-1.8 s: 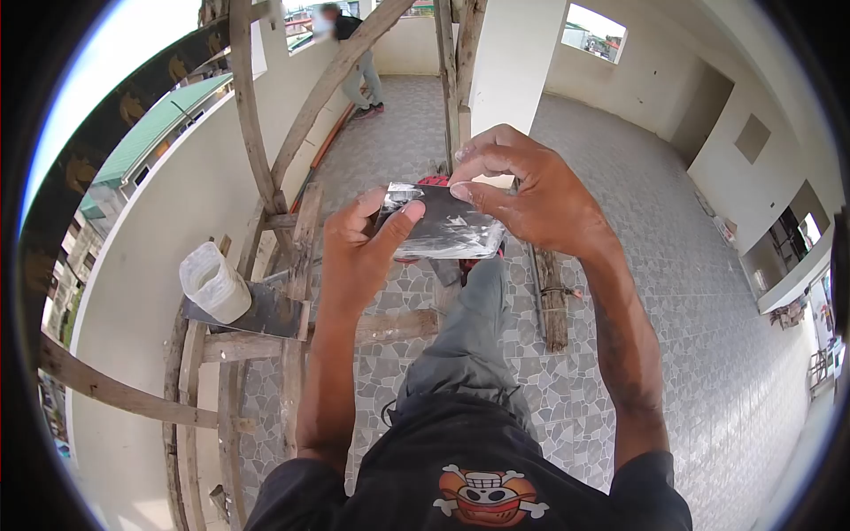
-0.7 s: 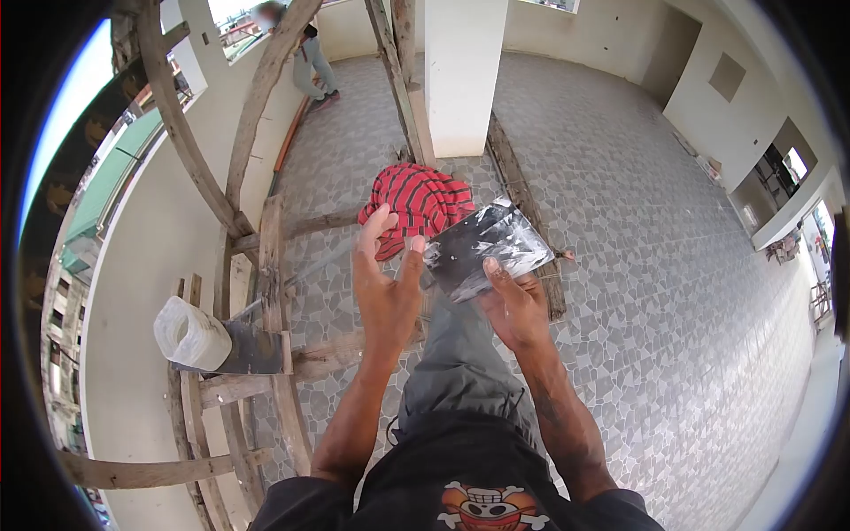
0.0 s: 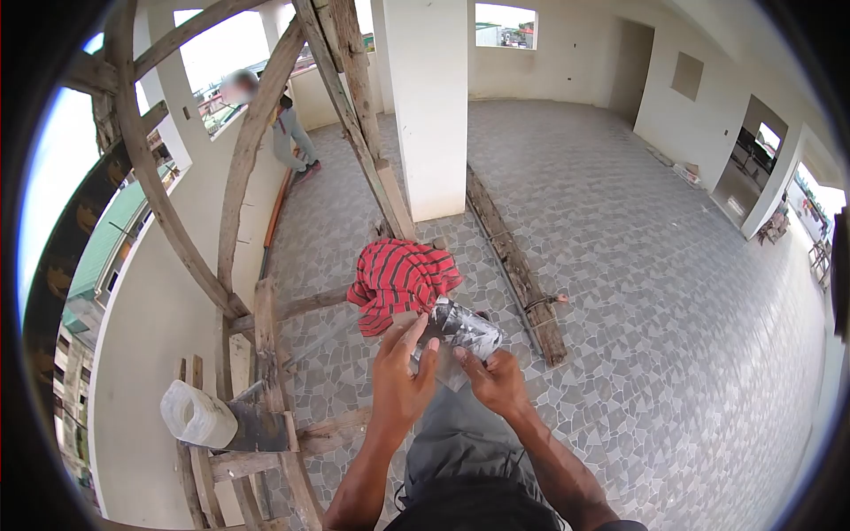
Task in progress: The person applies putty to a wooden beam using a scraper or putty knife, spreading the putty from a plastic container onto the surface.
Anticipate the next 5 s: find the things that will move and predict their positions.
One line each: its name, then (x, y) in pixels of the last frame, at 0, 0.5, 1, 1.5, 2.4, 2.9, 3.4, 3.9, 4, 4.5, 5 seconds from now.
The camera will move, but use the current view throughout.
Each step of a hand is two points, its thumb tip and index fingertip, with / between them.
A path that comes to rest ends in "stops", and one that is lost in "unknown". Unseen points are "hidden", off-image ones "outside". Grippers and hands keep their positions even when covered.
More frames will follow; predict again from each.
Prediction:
putty-stained rectangular metal scraper: (460, 333) (464, 336) (466, 367) (487, 362) (521, 396) (464, 369) (442, 350) (408, 334) (410, 334) (410, 333) (398, 319)
left hand: (434, 342)/(424, 317) (440, 348)/(427, 317) (429, 355)/(431, 354) (433, 380)/(433, 379) (482, 418)/(492, 417) (402, 380)/(430, 383) (402, 369)/(401, 366) (409, 353)/(392, 342) stops
right hand: (462, 353)/(459, 348) (464, 354)/(463, 350) (470, 375)/(464, 369) (496, 370)/(487, 368) (517, 397)/(490, 380) (483, 369)/(483, 371) (441, 353)/(448, 350) (416, 343)/(421, 325) (417, 342)/(422, 326) (416, 343)/(421, 328) (406, 330)/(410, 316)

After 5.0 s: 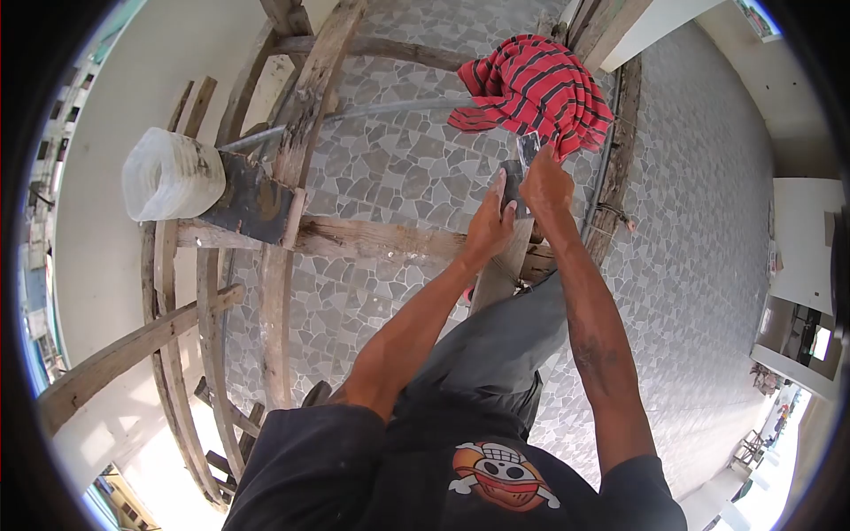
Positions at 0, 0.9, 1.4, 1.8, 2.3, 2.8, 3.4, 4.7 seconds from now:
putty-stained rectangular metal scraper: (529, 154) (538, 169) (541, 191) (535, 194) (539, 216) (537, 208) (530, 165) (529, 179)
left hand: (513, 206)/(502, 172) (512, 206)/(503, 172) (512, 214)/(517, 172) (535, 195)/(530, 157) (547, 183)/(529, 176) (546, 170)/(523, 179) (510, 198)/(498, 195) (509, 201)/(495, 196)
right hand: (529, 175)/(546, 162) (540, 190)/(552, 174) (544, 212)/(566, 175) (541, 222)/(555, 174) (535, 230)/(541, 227) (531, 225)/(537, 229) (529, 192)/(534, 196) (527, 199)/(531, 204)

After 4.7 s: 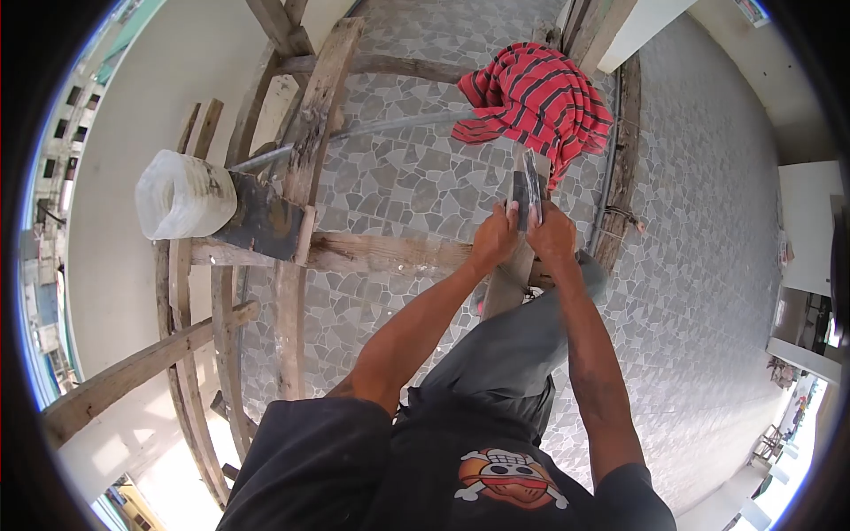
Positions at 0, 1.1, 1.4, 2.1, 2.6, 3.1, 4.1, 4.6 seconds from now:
putty-stained rectangular metal scraper: (534, 187) (540, 174) (541, 192) (539, 198) (537, 175) (540, 204) (536, 180) (539, 196)

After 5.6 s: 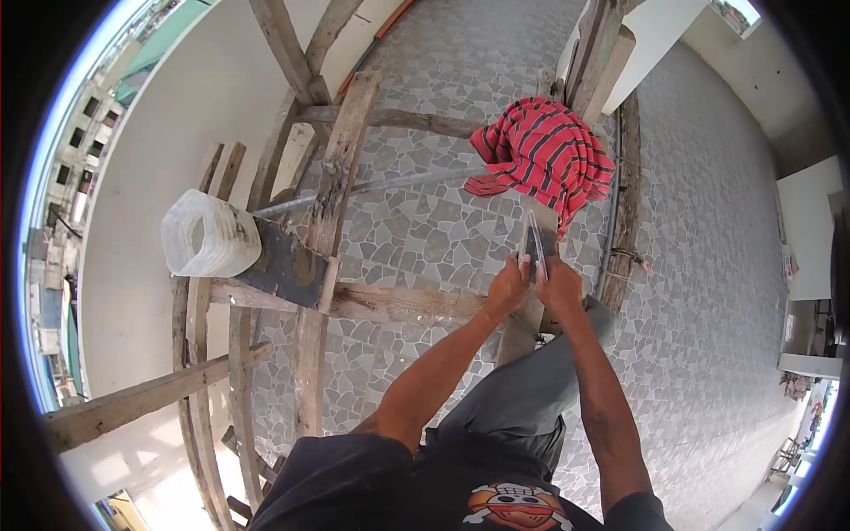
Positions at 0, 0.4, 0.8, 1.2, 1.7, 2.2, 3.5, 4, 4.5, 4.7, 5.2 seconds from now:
putty-stained rectangular metal scraper: (538, 246) (536, 240) (537, 240) (537, 237) (538, 224) (537, 247) (533, 231) (532, 229) (534, 232) (555, 235) (652, 349)
left hand: (528, 261)/(515, 254) (528, 260)/(516, 257) (528, 261)/(516, 256) (531, 262)/(517, 260) (529, 267)/(514, 260) (532, 268)/(518, 256) (532, 273)/(515, 259) (530, 267)/(514, 260) (532, 270)/(516, 256) (529, 263)/(513, 259) (483, 366)/(469, 359)
right hand: (539, 264)/(545, 265) (536, 256)/(541, 259) (535, 259)/(542, 262) (536, 258)/(542, 261) (535, 249)/(539, 257) (532, 264)/(537, 270) (531, 256)/(537, 260) (529, 256)/(535, 259) (529, 253)/(538, 252) (545, 258)/(549, 261) (632, 363)/(623, 367)

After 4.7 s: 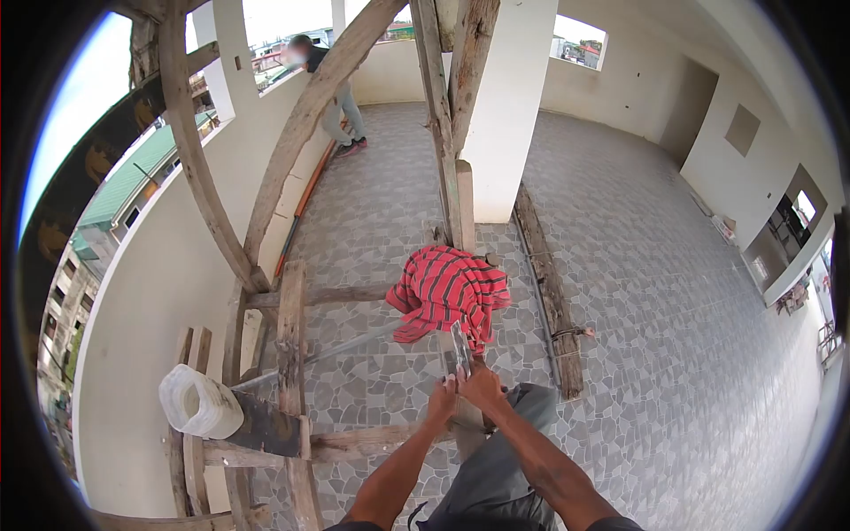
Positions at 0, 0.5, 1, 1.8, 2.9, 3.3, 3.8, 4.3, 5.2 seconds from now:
putty-stained rectangular metal scraper: (461, 349) (580, 391) (613, 432) (602, 427) (595, 453) (594, 459) (594, 457) (591, 456) (521, 421)
left hand: (453, 378)/(444, 380) (438, 461)/(429, 461) (465, 519)/(455, 510) outside outside outside outside outside outside
right hand: (458, 369)/(466, 369) (566, 410)/(564, 417) (600, 449)/(600, 444) (590, 446)/(590, 450) (581, 470)/(579, 473) (579, 477)/(577, 479) (579, 476)/(578, 477) (576, 475)/(575, 476) (516, 459)/(535, 449)

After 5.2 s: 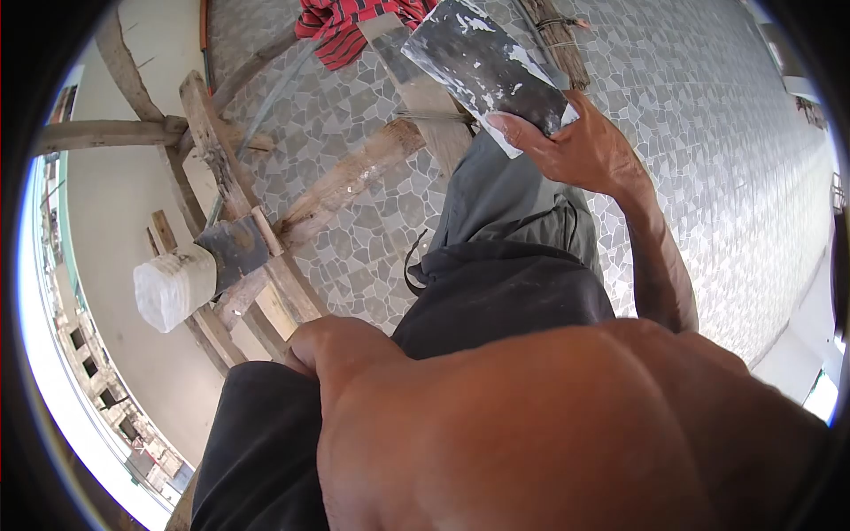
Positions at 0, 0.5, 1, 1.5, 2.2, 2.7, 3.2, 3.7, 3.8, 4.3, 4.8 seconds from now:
putty-stained rectangular metal scraper: (486, 72) (500, 87) (506, 95) (514, 44) outside outside outside (471, 9) (471, 15) (455, 56) (391, 27)
left hand: outside outside (654, 519)/(675, 478) (499, 456)/(533, 426) (419, 35)/(427, 28) (482, 59)/outside (463, 79)/(444, 25) (391, 16)/(412, 9) (382, 1)/(407, 1) (388, 50)/(399, 57) (389, 58)/(390, 71)
right hand: (497, 137)/(532, 123) (511, 125)/(525, 133) (513, 135)/(528, 143) (513, 77)/(514, 88) outside/(471, 25) outside/(478, 13) (502, 4)/(479, 19) (462, 38)/(459, 39) (466, 41)/(464, 43) (458, 83)/(459, 84) (396, 44)/(410, 43)

